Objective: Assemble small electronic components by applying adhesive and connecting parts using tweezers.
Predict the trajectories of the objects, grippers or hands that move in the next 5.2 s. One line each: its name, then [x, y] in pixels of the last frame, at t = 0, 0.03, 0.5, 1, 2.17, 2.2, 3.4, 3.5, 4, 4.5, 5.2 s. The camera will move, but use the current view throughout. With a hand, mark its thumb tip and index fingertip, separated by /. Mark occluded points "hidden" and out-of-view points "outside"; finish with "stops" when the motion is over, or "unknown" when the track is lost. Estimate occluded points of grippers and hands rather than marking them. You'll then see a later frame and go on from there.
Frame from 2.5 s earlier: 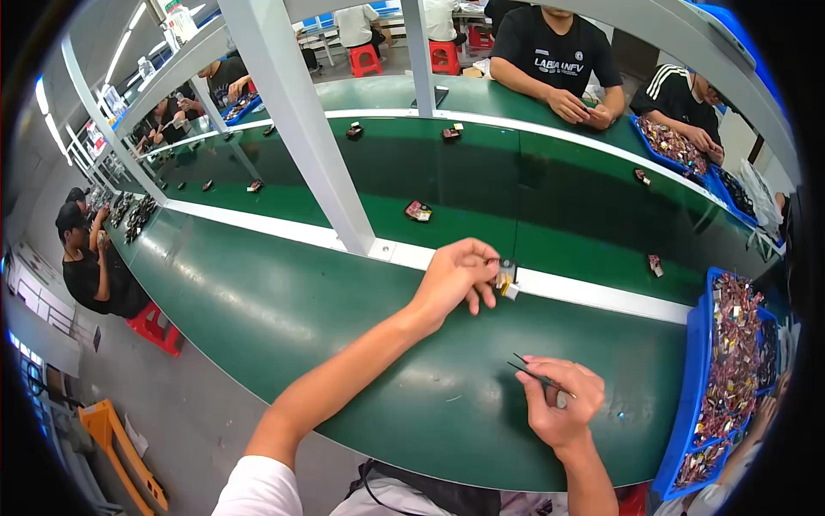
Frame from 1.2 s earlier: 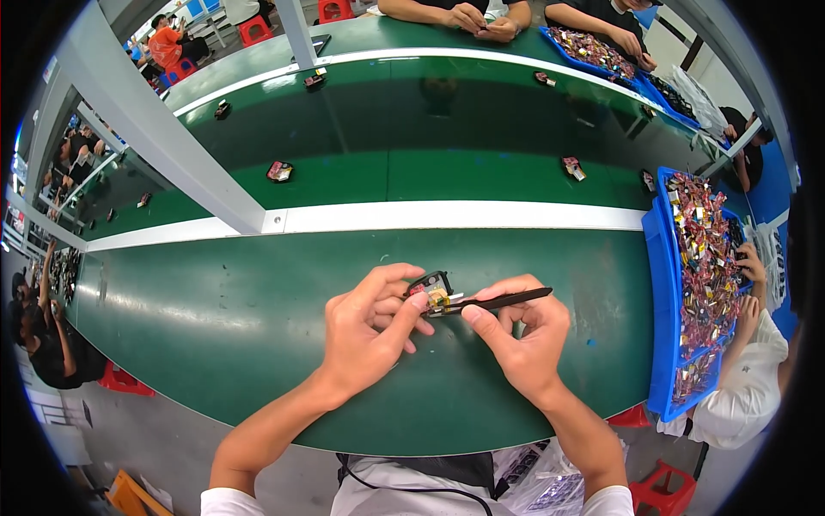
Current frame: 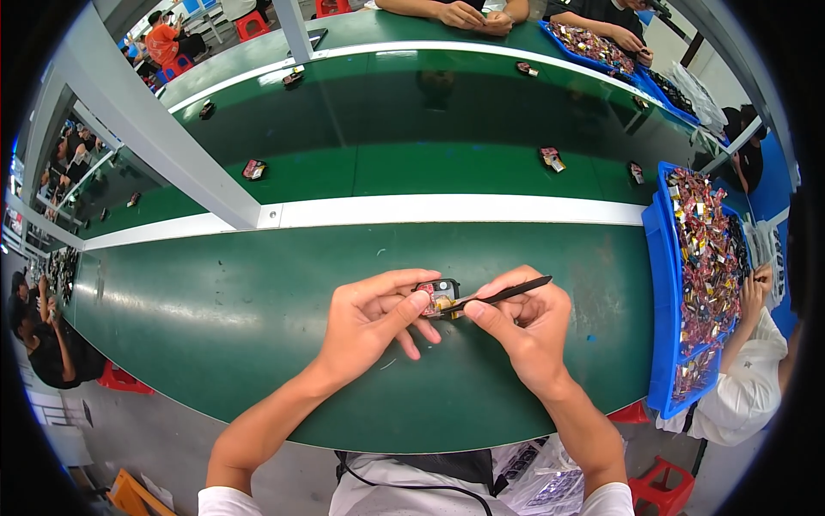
black tweezers: [500, 295] [500, 295] [505, 304] [507, 314] [497, 334] [494, 337] [480, 320] [477, 322] [494, 312] [497, 291] [499, 285]
small black electronic module with battery: [440, 297] [440, 297] [440, 295] [446, 297] [444, 296] [444, 298] [319, 161] stops
small black electronic module with battery: [552, 159] [552, 159] [552, 159] [552, 159] [552, 159] [552, 159] [480, 155] [481, 157] [451, 186] [439, 280] [454, 284]
left hand: [422, 295]/[435, 272] [423, 296]/[436, 273] [422, 294]/[438, 272] [430, 294]/[445, 272] [435, 301]/[442, 273] [435, 302]/[441, 273] [476, 135]/[473, 127] [476, 141]/[471, 134] [429, 174]/[424, 174] [424, 273]/[421, 265] [436, 285]/[435, 273]
right hand: [471, 304]/[481, 294] [472, 305]/[482, 295] [471, 309]/[482, 304] [473, 315]/[483, 312] [470, 326]/[473, 327] [469, 329]/[471, 330] [460, 311]/[469, 311] [459, 314]/[467, 313] [462, 316]/[473, 310] [470, 296]/[482, 284] [477, 291]/[486, 280]

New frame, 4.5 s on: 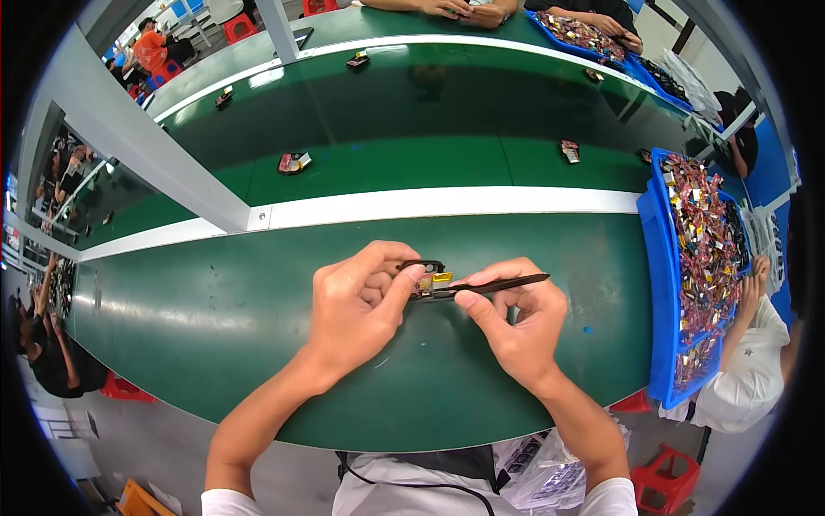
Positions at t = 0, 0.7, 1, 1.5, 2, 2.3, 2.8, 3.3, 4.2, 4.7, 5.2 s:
black tweezers: [490, 286] [492, 280] [493, 280] [493, 280] [505, 291] [503, 299] [498, 292] [495, 305] [487, 299] [462, 323] [459, 322]
small black electronic module with battery: [425, 279] [442, 282] [446, 283] [447, 284] [455, 287] [454, 286] [448, 283] [447, 280] [399, 186] [241, 162] [241, 162]
small black electronic module with battery: [570, 151] [570, 151] [570, 151] [570, 151] [570, 151] [570, 151] [570, 151] [570, 151] [570, 151] [570, 151] [505, 140]
left hand: [415, 270]/[412, 262] [427, 282]/[425, 270] [428, 284]/[426, 272] [427, 286]/[425, 271] [423, 276]/[436, 265] [424, 278]/[435, 263] [423, 281]/[431, 262] [419, 274]/[424, 256] [361, 182]/[360, 178] [411, 112]/[408, 108] [448, 136]/[448, 129]
right hand: [463, 293]/[474, 280] [469, 287]/[478, 275] [473, 287]/[479, 275] [471, 289]/[476, 277] [472, 297]/[483, 288] [468, 301]/[478, 298] [465, 300]/[477, 290] [462, 307]/[471, 301] [466, 292]/[472, 293] [453, 311]/[455, 311] [445, 313]/[451, 311]

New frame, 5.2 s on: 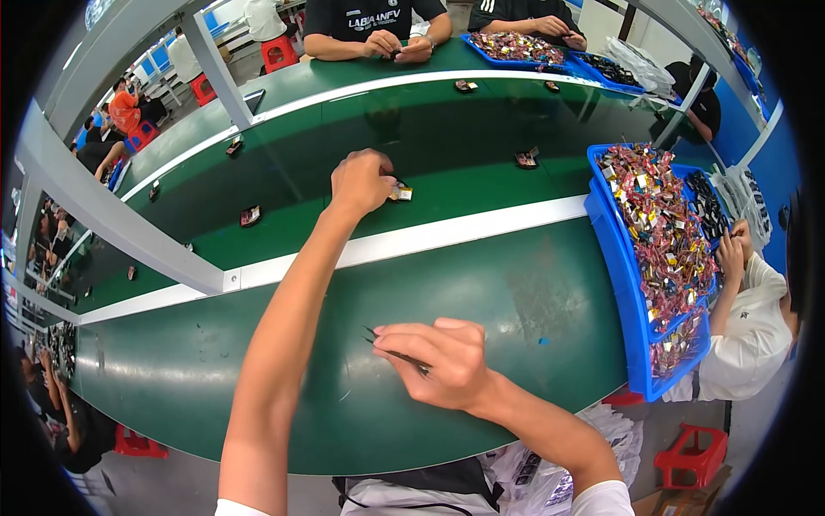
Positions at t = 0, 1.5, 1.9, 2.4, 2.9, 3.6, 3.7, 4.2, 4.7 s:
black tweezers: [401, 353] [411, 362] [414, 362] [429, 320] [423, 313] [424, 324] [423, 322] [421, 324] [423, 317]
small black electronic module with battery: [398, 191] [332, 328] [336, 330] [329, 321] [333, 320] [342, 324] [342, 325] [343, 324] [349, 330]
left hand: [388, 180]/[387, 174] [346, 319]/[352, 312] [350, 321]/[357, 314] [353, 321]/[352, 300] [350, 326]/[335, 307] [354, 326]/[350, 306] [355, 327]/[352, 307] [355, 323]/[352, 307] [358, 329]/[359, 310]
right hand: [389, 347]/[390, 345] [405, 357]/[391, 356] [406, 358]/[393, 358] [407, 329]/[415, 315] [411, 319]/[413, 306] [398, 333]/[408, 318] [400, 332]/[408, 317] [398, 332]/[406, 319] [405, 327]/[409, 315]

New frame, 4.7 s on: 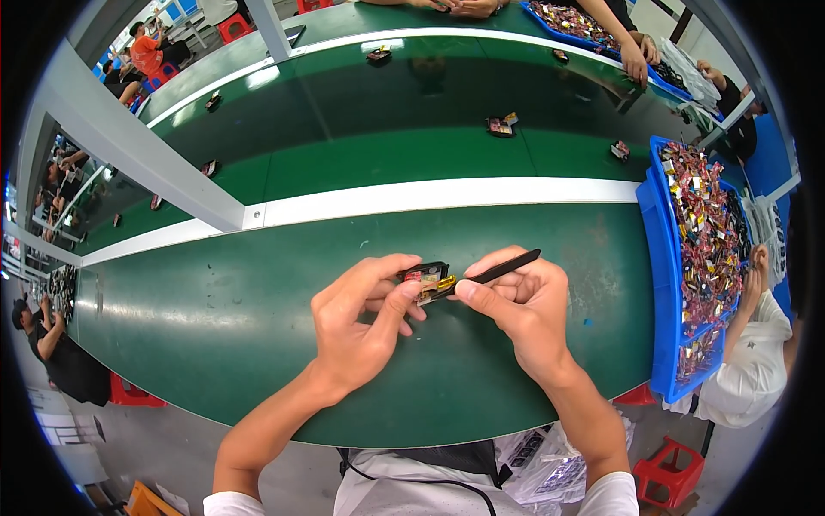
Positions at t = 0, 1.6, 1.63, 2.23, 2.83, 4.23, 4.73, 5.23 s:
black tweezers: [485, 276] [495, 294] [496, 294] [494, 296] [488, 290] [459, 325] [472, 303] [469, 303]
small black electronic module with battery: [427, 281] [420, 270] [421, 270] [417, 270] [414, 275] [415, 282] [304, 140] [274, 149]
small black electronic module with battery: [500, 125] [500, 125] [500, 125] [500, 125] [500, 125] [500, 125] [500, 125] [374, 132]
left hand: [411, 282]/[413, 260] [408, 273]/[409, 250] [408, 273]/[409, 250] [407, 275]/[408, 251] [399, 269]/[406, 253] [407, 272]/[400, 264] [302, 121]/[288, 125] [364, 130]/[360, 136]
right hand: [464, 285]/[469, 272] [461, 296]/[471, 289] [462, 296]/[471, 289] [459, 297]/[471, 291] [454, 295]/[467, 288] [446, 316]/[442, 316] [450, 296]/[460, 294] [442, 303]/[454, 299]

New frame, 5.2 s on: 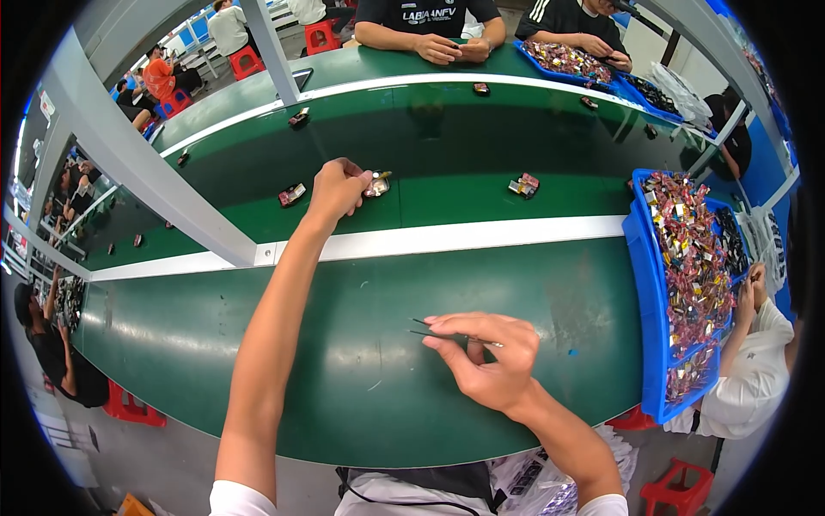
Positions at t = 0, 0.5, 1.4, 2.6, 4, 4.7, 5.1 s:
black tweezers: [458, 335] [473, 317] [467, 316] [472, 328] [459, 354] [452, 350] [467, 319]
small black electronic module with battery: [375, 184] [399, 301] [409, 310] [414, 320] [406, 317] [419, 317] [464, 301]
left hand: [369, 176]/[365, 181] [391, 293]/[394, 288] [403, 304]/[406, 292] [407, 310]/[423, 300] [412, 316]/[420, 297] [410, 311]/[416, 298] [416, 279]/[425, 273]
right hand: [434, 336]/[444, 332] [448, 324]/[458, 312] [446, 324]/[455, 309] [445, 332]/[455, 327] [446, 346]/[443, 347] [442, 345]/[437, 347] [452, 318]/[455, 314]

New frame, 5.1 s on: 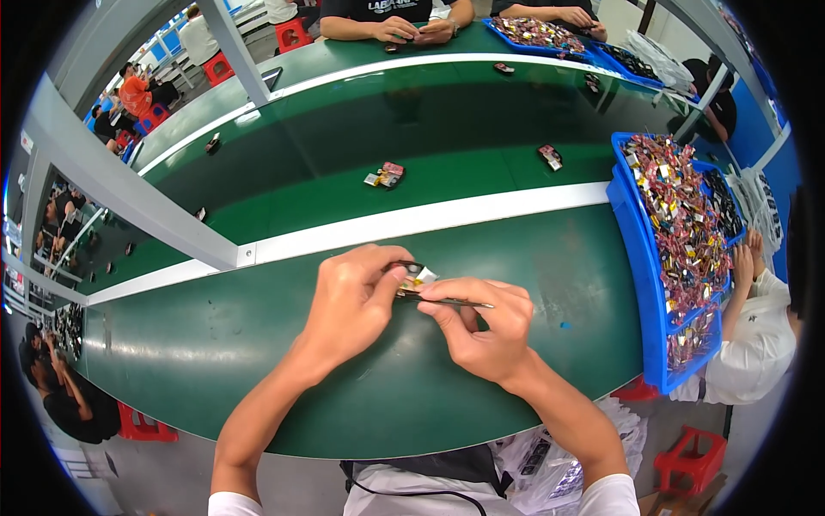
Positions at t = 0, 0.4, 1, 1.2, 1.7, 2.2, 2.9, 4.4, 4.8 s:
black tweezers: [447, 301] [444, 301] [442, 304] [439, 313] [433, 311] [454, 286] [446, 298] stops
small black electronic module with battery: [411, 279] [281, 186] [264, 191] stops
small black electronic module with battery: [385, 175] [385, 175] [373, 174] [368, 176] [365, 179] [355, 292] [354, 303] stops
left hand: [394, 264]/[403, 257] [274, 182]/[277, 182] [362, 189]/[345, 191] [345, 186]/[329, 188] [347, 175]/[340, 186] [362, 285]/[359, 280] [382, 301]/[384, 291] [383, 301]/[394, 288] [380, 304]/[391, 286]
right hand: [433, 300]/[434, 296] [430, 298]/[437, 293] [425, 306]/[430, 298] [420, 312]/[426, 305] [418, 312]/[422, 306] [432, 298]/[440, 280] [424, 309]/[433, 294] stops

